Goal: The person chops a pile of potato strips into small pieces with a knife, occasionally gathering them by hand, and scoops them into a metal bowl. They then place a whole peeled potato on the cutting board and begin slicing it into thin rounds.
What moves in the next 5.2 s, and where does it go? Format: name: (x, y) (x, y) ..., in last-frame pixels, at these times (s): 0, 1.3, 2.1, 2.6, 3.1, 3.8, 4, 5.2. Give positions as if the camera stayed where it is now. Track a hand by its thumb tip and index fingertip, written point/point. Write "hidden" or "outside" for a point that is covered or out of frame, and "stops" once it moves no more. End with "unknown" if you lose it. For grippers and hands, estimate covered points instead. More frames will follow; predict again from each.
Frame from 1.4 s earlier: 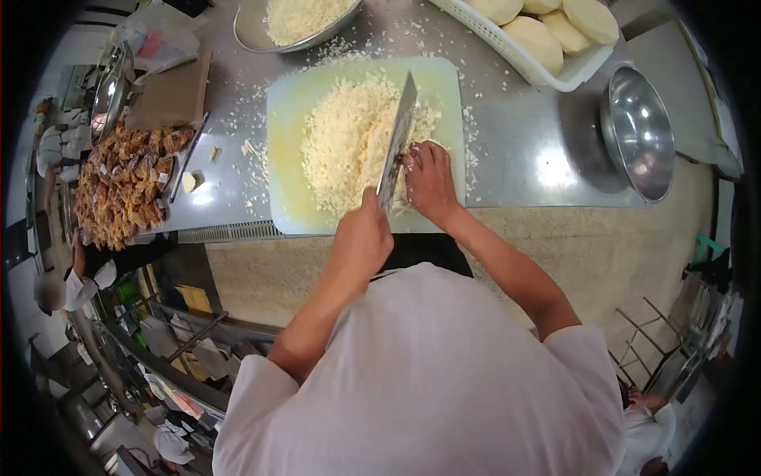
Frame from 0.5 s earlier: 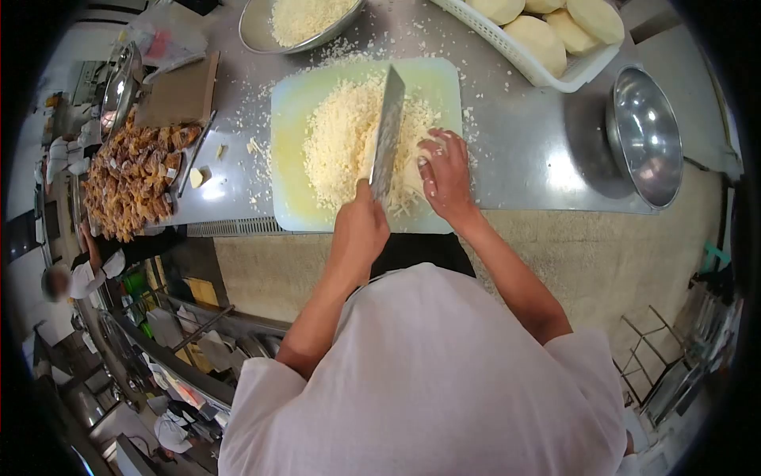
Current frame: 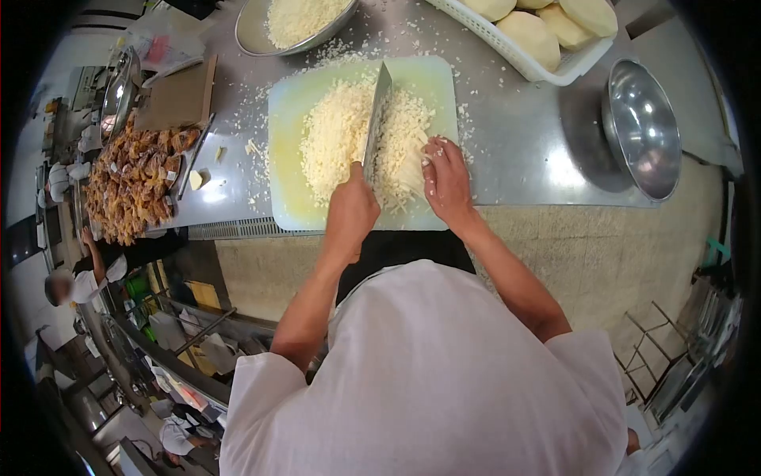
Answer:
steel cleaver with wooden handle: (376, 124) (413, 139) (402, 134) (390, 134) (417, 142) (397, 141) (390, 146) (301, 126)
left hand: (367, 184)/(359, 177) (381, 204)/(379, 192) (375, 194)/(370, 182) (367, 205)/(363, 197) (389, 206)/(387, 190) (368, 194)/(363, 179) (367, 212)/(360, 196) (276, 183)/(274, 171)
right hand: (433, 161)/(430, 145) (425, 163)/(422, 145) (426, 160)/(426, 141) (437, 163)/(432, 147) (430, 169)/(429, 153) (435, 168)/(429, 154) (440, 173)/(434, 158) (391, 90)/(399, 67)

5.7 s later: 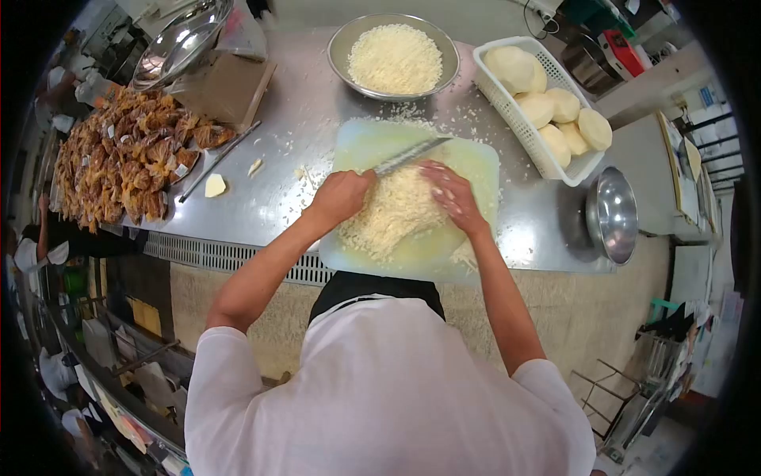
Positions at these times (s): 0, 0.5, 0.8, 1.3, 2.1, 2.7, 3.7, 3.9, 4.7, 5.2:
steel cleaver with wooden handle: (407, 156) (325, 207) (384, 172) (453, 186) (480, 205) (479, 206) (480, 219) (486, 214) (483, 212) (479, 211)
pile of diced potato: (396, 209) (403, 201) (418, 199) stops
bunch of potato strips: (464, 253) (466, 245) (458, 231) (480, 242) (542, 278) stops
left hand: (357, 185)/(363, 177) (329, 252)/(326, 241) (373, 224)/(370, 215) (417, 241)/(413, 235) (450, 247)/(448, 241) (454, 246)/(449, 238) (445, 262)/(446, 251) (455, 253)/(452, 244) (453, 258)/(452, 249) (449, 258)/(447, 250)
right hand: (432, 189)/(424, 172) (458, 256)/(474, 227) (448, 240)/(467, 213) (466, 240)/(475, 222) (458, 244)/(460, 228) (464, 243)/(467, 228) (468, 241)/(470, 227) (468, 244)/(470, 230) (471, 244)/(473, 236) (483, 244)/(485, 235)

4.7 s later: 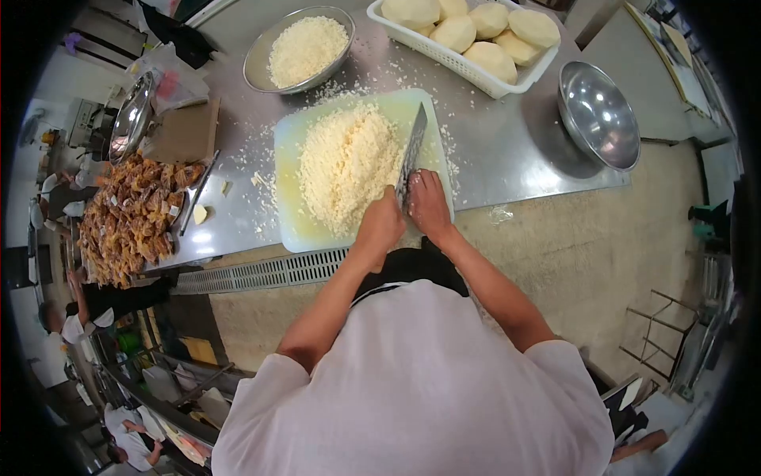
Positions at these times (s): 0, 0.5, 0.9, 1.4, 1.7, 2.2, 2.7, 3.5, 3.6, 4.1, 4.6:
steel cleaver with wooden handle: (411, 154) (401, 154) (405, 153) (410, 158) (420, 161) (418, 161) (416, 158) (427, 163) (426, 164) (421, 158) (425, 163)
right hand: (416, 191)/(413, 181) (425, 187)/(422, 176) (423, 191)/(419, 183) (422, 192)/(421, 188) (423, 200)/(421, 189) (423, 198)/(421, 187) (431, 199)/(430, 191) (430, 206)/(427, 202) (429, 204)/(427, 201) (433, 215)/(428, 206) (430, 206)/(428, 204)

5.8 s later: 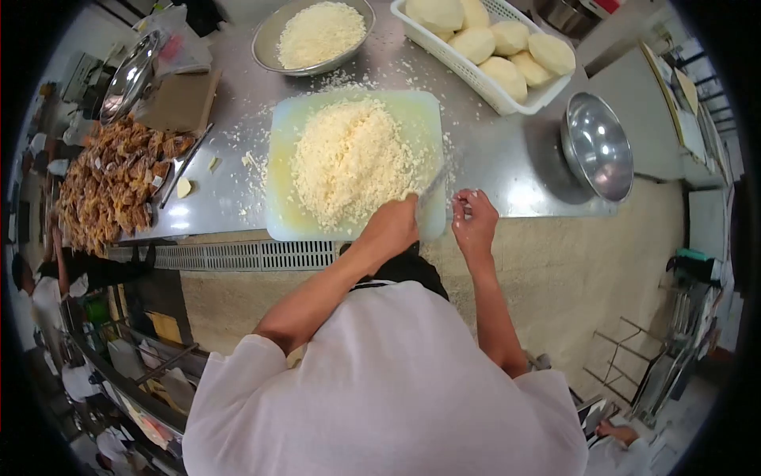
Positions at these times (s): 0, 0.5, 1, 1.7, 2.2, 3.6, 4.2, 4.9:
steel cleaver with wooden handle: (435, 182) (373, 150) (337, 175) (304, 130) (330, 121) (330, 140) (288, 116) (297, 165)
pile of diced potato: (351, 161) (334, 151) (335, 141) (340, 151) (338, 160) (354, 158) (332, 163) (342, 167)
left hand: (410, 218)/(408, 208) (347, 206)/(343, 199) (281, 194)/(279, 191) (268, 169)/(264, 165) (288, 149)/(287, 147) (307, 194)/(303, 186) (261, 153)/(261, 149) (291, 216)/(288, 216)
right hand: (461, 199)/(458, 194) (476, 196)/(477, 190) (459, 181)/(458, 175) (445, 170)/(445, 166) (404, 110)/(403, 104) (443, 141)/(433, 123) (366, 137)/(370, 120) (345, 115)/(343, 111)

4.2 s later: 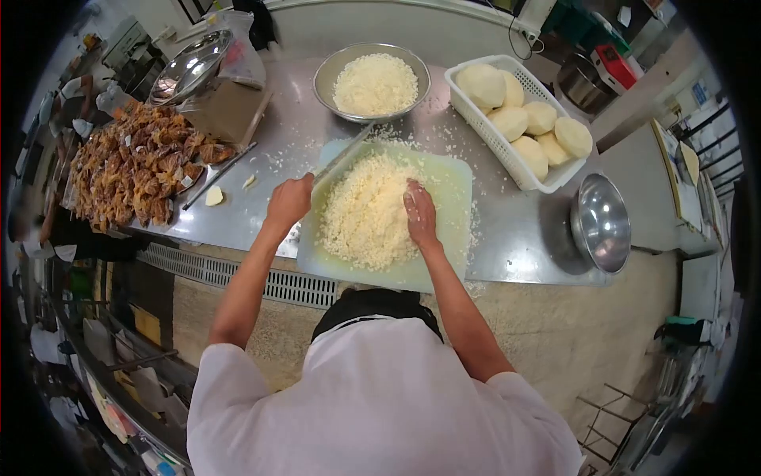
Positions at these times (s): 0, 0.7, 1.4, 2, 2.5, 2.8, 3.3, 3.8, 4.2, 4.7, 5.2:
steel cleaver with wooden handle: (341, 157) (342, 206) (310, 252) (345, 230) (364, 211) (369, 106) (335, 191) (402, 192) (316, 209) (311, 240) (382, 222)
pile of diced potato: (373, 211) (382, 217) (386, 215) (384, 217) (363, 194) (366, 93) (387, 210) (393, 222) (378, 224) (396, 229) (395, 217)
left hand: (309, 185)/(309, 181) (328, 253)/(324, 252) (314, 292)/(316, 300) (366, 268)/(365, 268) (370, 237)/(373, 231) (368, 119)/(363, 119) (295, 229)/(297, 222) (348, 204)/(347, 203) (312, 253)/(311, 255) (323, 281)/(326, 281) (387, 262)/(392, 259)
right hand: (409, 193)/(414, 179) (393, 169)/(390, 165) (407, 107)/(404, 101) (396, 197)/(394, 179) (400, 152)/(383, 145) (406, 68)/(397, 64) (419, 199)/(426, 181) (458, 204)/(452, 197) (420, 200)/(420, 185) (438, 218)/(434, 200) (432, 197)/(418, 185)

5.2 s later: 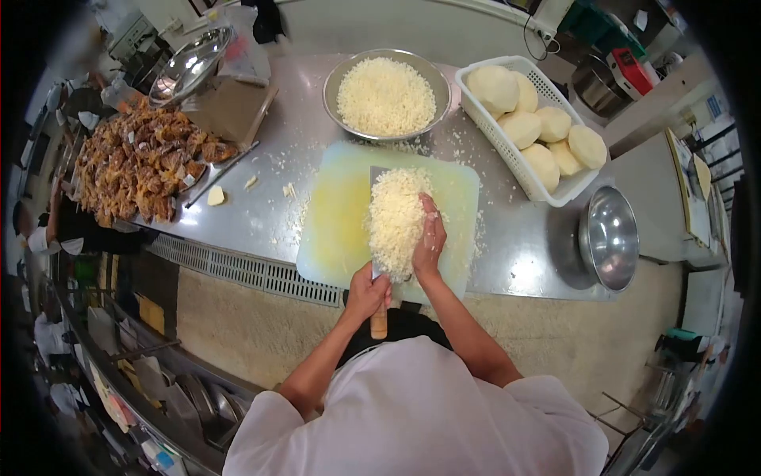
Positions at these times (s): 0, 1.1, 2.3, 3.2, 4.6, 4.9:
steel cleaver with wooden handle: (383, 232) (380, 169) (316, 239) (344, 171) (341, 219) (340, 220)
pile of diced potato: (400, 220) (385, 98) stops
left hand: (386, 273)/(391, 271) (337, 199)/(338, 195) (314, 282)/(316, 280) (332, 243)/(338, 258) (336, 253)/(330, 257) (335, 252)/(331, 255)
right hand: (435, 209)/(422, 195) (416, 233)/(418, 209) (440, 257)/(446, 237) (395, 36)/(418, 10) (504, 58)/(497, 70) (505, 62)/(502, 71)

